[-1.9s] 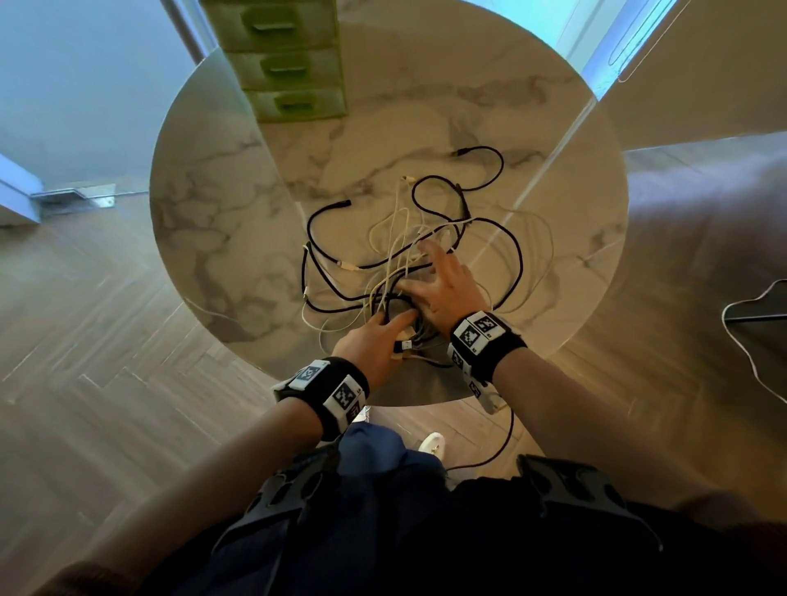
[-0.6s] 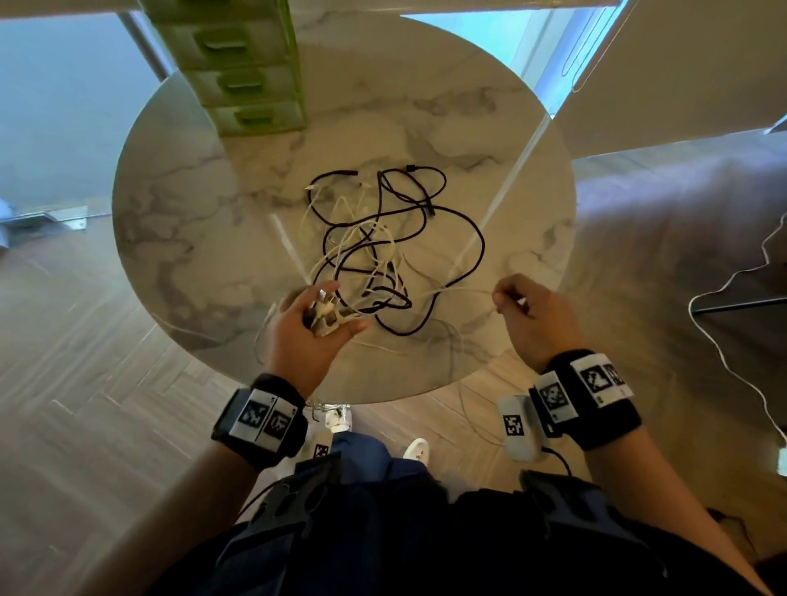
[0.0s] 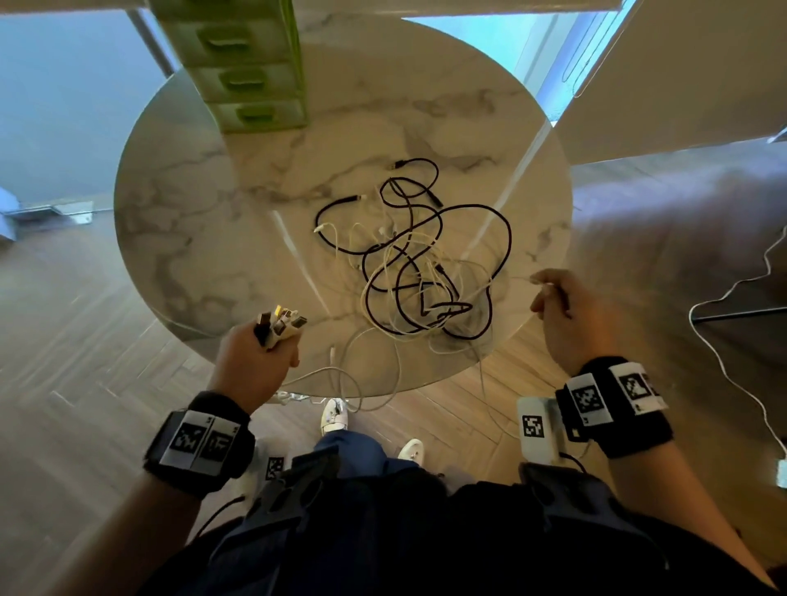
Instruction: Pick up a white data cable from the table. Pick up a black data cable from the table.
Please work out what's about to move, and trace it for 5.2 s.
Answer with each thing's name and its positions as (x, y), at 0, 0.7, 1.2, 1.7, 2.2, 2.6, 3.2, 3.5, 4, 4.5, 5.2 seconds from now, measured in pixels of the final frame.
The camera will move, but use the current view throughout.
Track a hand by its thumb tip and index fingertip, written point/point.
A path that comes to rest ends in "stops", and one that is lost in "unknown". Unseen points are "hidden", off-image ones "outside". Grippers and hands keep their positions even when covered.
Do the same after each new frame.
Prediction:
bundle of data cables: (280, 327) (401, 327) (364, 313) (356, 313) (356, 327) (339, 335) (310, 332) (346, 338) (345, 304) (335, 288) (317, 280)
white data cable: (504, 283) (537, 279) (502, 351) (435, 332) (455, 277) (418, 348) (435, 274) (407, 269) (448, 287) (417, 277) (438, 293)
left hand: (295, 332)/(299, 350) (420, 338)/(410, 317) (390, 319)/(380, 318) (386, 318)/(377, 314) (384, 330)/(372, 332) (361, 340)/(348, 328) (335, 335)/(319, 338) (370, 341)/(354, 333) (365, 308)/(355, 293) (358, 288)/(343, 281) (333, 280)/(328, 273)
right hand: (549, 284)/(530, 276) (592, 276)/(573, 282) (561, 317)/(568, 298) (428, 332)/(417, 323) (459, 271)/(454, 259) (417, 364)/(425, 334) (443, 280)/(435, 268) (414, 266)/(403, 253) (451, 295)/(467, 285) (404, 301)/(409, 277) (420, 295)/(408, 275)

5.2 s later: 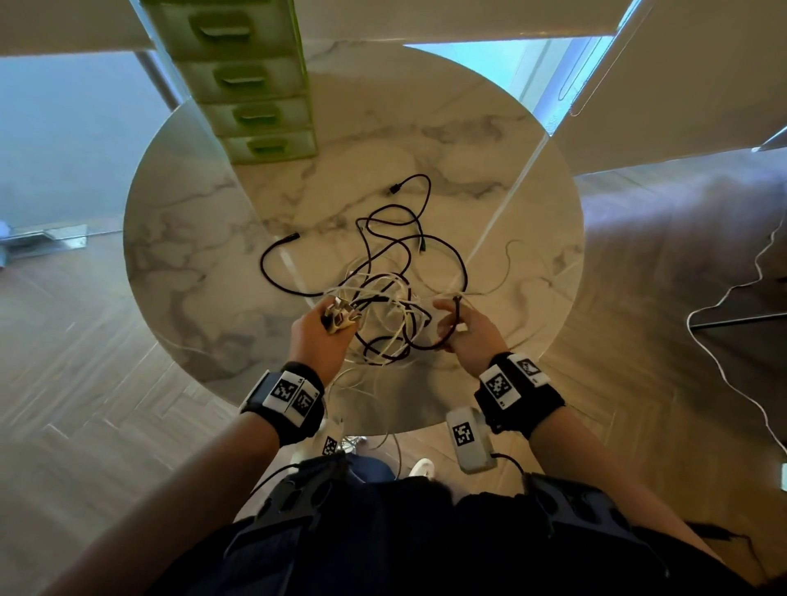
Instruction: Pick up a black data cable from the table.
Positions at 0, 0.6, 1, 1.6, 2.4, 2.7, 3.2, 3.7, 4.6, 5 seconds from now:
bundle of data cables: (341, 317) (356, 338) (376, 325) (377, 328) (325, 335) (372, 357) (342, 326) (306, 350) (385, 352) (423, 345)
white data cable: (457, 322) (437, 299) (422, 294) (434, 302) (376, 401) (377, 437) (398, 438) (370, 436) (404, 447) (433, 457)
short black data cable: (387, 252) (387, 252) (387, 252) (387, 252) (387, 252) (398, 295) (388, 337) (364, 354) (410, 338) (440, 351)
left hand: (356, 317)/(350, 309) (382, 333)/(368, 330) (401, 327)/(393, 308) (397, 333)/(393, 322) (360, 330)/(351, 331) (404, 363)/(398, 345) (384, 316)/(389, 328) (344, 358)/(314, 367) (412, 356)/(403, 362) (438, 358)/(447, 319)
right hand: (445, 329)/(431, 309) (432, 305)/(420, 301) (423, 308)/(404, 304) (400, 311)/(392, 313) (442, 283)/(477, 335) (404, 303)/(396, 315) (398, 345)/(392, 341) (453, 295)/(449, 291) (415, 343)/(421, 356) (452, 348)/(451, 349)

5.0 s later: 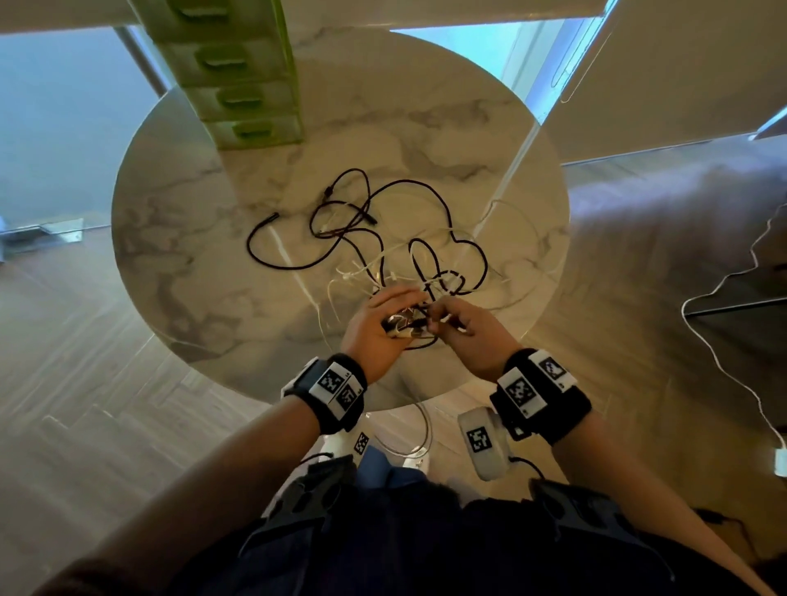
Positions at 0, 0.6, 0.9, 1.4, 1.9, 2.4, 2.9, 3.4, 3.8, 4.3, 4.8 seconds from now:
bundle of data cables: (403, 322) (379, 316) (386, 318) (366, 310) (359, 307) (377, 320) (407, 362) (390, 341) (412, 352) (378, 323) (374, 332)
white data cable: (412, 430) (419, 423) (417, 420) (419, 424) (410, 420) (406, 423) (441, 432) (431, 421) (433, 425) (425, 415) (433, 429)
short black data cable: (424, 332) (469, 399) (429, 407) (505, 346) (521, 368) (434, 334) (472, 340) (539, 335) (470, 346) (463, 329) (485, 348)
left hand: (418, 335)/(426, 296) (393, 325)/(399, 306) (398, 327)/(405, 308) (381, 318)/(384, 304) (369, 316)/(375, 299) (377, 330)/(393, 311) (444, 364)/(437, 351) (412, 351)/(411, 336) (415, 351)/(424, 342) (386, 334)/(389, 306) (413, 328)/(395, 346)
right hand: (431, 324)/(430, 325) (476, 318)/(481, 311) (424, 312)/(432, 296) (493, 298)/(478, 271) (525, 342)/(494, 328) (439, 321)/(426, 329) (446, 346)/(452, 338) (537, 329)/(535, 329) (482, 350)/(476, 332) (475, 331)/(469, 338) (486, 346)/(477, 343)

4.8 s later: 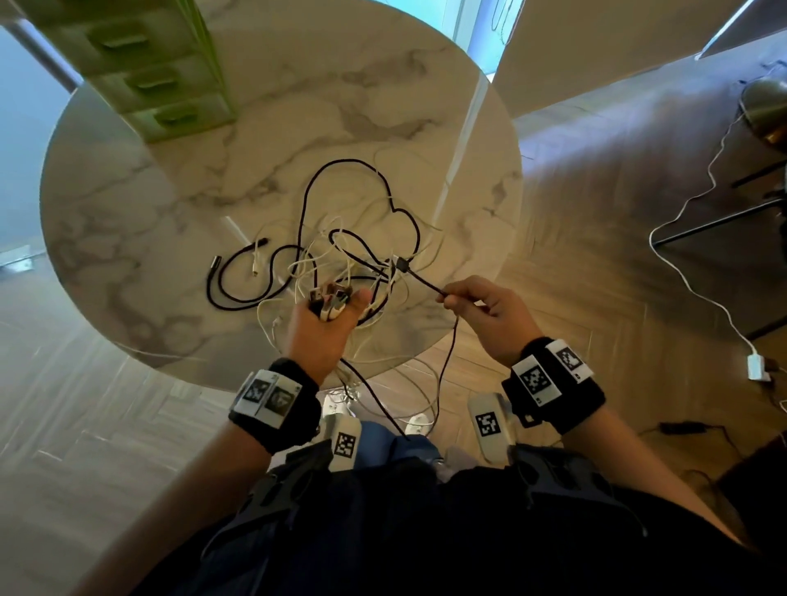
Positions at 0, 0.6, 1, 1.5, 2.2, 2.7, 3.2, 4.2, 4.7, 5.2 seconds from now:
bundle of data cables: (332, 302) (370, 327) (367, 359) (299, 404) (347, 386) (252, 432) (188, 514) (242, 455) (368, 329) (398, 278)
white data cable: (406, 387) (432, 399) (415, 435) (410, 463) (426, 457) (375, 489) (272, 574) (308, 537) hidden hidden
short black data cable: (449, 301) (448, 297) (436, 330) (498, 337) (440, 378) (372, 506) outside (299, 547) (365, 417) (405, 358)
white data cable: (350, 258) (350, 258) (350, 258) (350, 258) (350, 258) (350, 258) (350, 258) (350, 258) (427, 267) (482, 232)
left hand: (371, 292)/(357, 313) (414, 331)/(404, 340) (400, 347)/(415, 342) (336, 368)/(324, 408) (400, 351)/(395, 392) (313, 420)/(279, 434) (251, 534)/(232, 510) (295, 440)/(271, 462) (401, 326)/(391, 346) (428, 271)/(421, 283)
right hand: (448, 298)/(438, 297) (416, 321)/(415, 308) (412, 335)/(398, 329) (489, 319)/(478, 333) (438, 390)/(443, 399) (471, 421)/(456, 407) (383, 386)/(340, 355) (415, 415)/(412, 395) (433, 270)/(448, 233) (464, 215)/(447, 218)

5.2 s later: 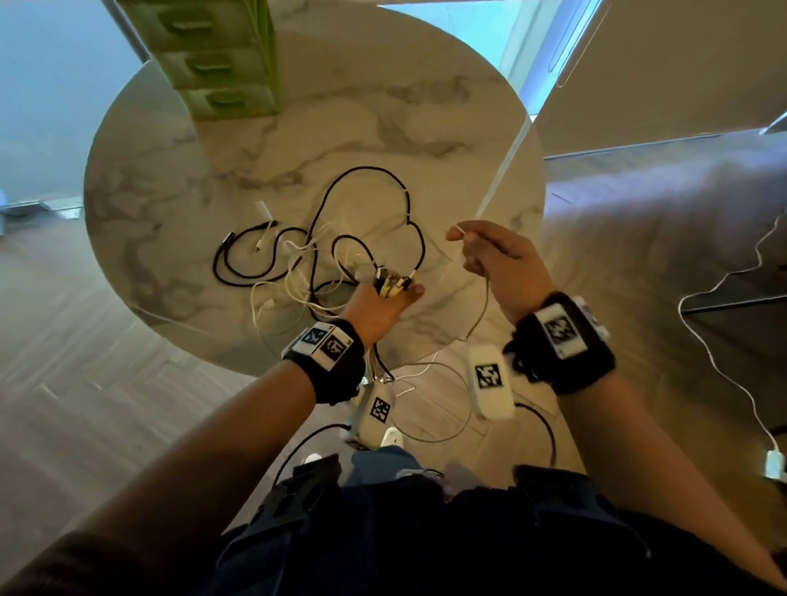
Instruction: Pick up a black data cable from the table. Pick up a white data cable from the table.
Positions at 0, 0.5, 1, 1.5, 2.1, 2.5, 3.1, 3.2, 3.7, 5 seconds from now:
bundle of data cables: (391, 285) (327, 270) (324, 305) (305, 265) (307, 260) (327, 272) (342, 313) (351, 321) (350, 333) (385, 289)
short black data cable: (381, 365) (377, 353) (340, 380) (294, 362) (287, 350) (296, 363) (296, 380) (296, 383) (295, 396) (346, 363)
white data cable: (473, 252) (499, 404) (429, 279) (401, 237) (358, 233) (441, 207) (401, 305) (392, 436) (398, 432) (402, 388)
thin white data cable: (301, 270) (301, 270) (301, 270) (301, 270) (301, 270) (301, 270) (301, 270) (301, 270) (421, 270) (418, 291)
left hand: (421, 284)/(412, 295) (368, 257)/(373, 253) (352, 302)/(358, 308) (334, 261)/(321, 250) (332, 249)/(325, 252) (357, 273)/(337, 279) (349, 320)/(341, 312) (355, 328)/(353, 315) (348, 336)/(352, 324) (406, 299)/(395, 291)
right hand: (464, 235)/(445, 234) (515, 408)/(515, 422) (423, 287)/(417, 274) (385, 237)/(387, 208) (346, 201)/(343, 213) (443, 151)/(432, 161) (433, 293)/(406, 235) (386, 297)/(351, 249) (439, 254)/(431, 252) (413, 318)/(426, 301)

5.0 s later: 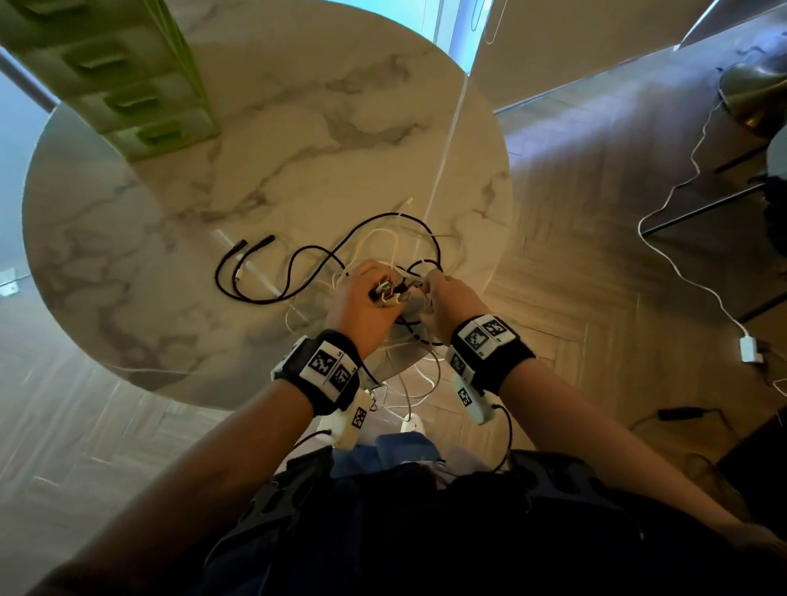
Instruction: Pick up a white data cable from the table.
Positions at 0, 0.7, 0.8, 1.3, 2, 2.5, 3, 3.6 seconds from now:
bundle of data cables: (389, 292) (419, 310) (421, 309) (377, 292) (321, 269) (278, 226) (343, 264) (223, 254)
short black data cable: (371, 375) (384, 372) (383, 372) (361, 370) (324, 374) (323, 363) (339, 370) (325, 370)
long black data cable: (387, 215) (395, 204) (396, 208) (376, 207) (363, 238) (371, 219) (373, 244) (356, 232)
white data cable: (424, 381) (427, 396) (427, 402) (442, 393) (431, 381) (416, 377) (401, 374) (423, 362)
thin white data cable: (412, 283) (438, 286) (437, 286) (434, 281) (449, 294) (428, 214) (395, 221) (452, 176)
left hand: (412, 297)/(400, 292) (429, 317)/(432, 307) (431, 317)/(436, 299) (371, 295)/(381, 273) (352, 269)/(317, 289) (318, 208)/(301, 213) (355, 267)/(353, 255) (261, 249)/(261, 257)
right hand: (420, 313)/(427, 292) (444, 300)/(432, 290) (438, 296)/(427, 287) (448, 275)/(448, 279) (467, 301)/(457, 299) (444, 216)/(431, 208) (403, 224)/(387, 215) (474, 179)/(460, 167)

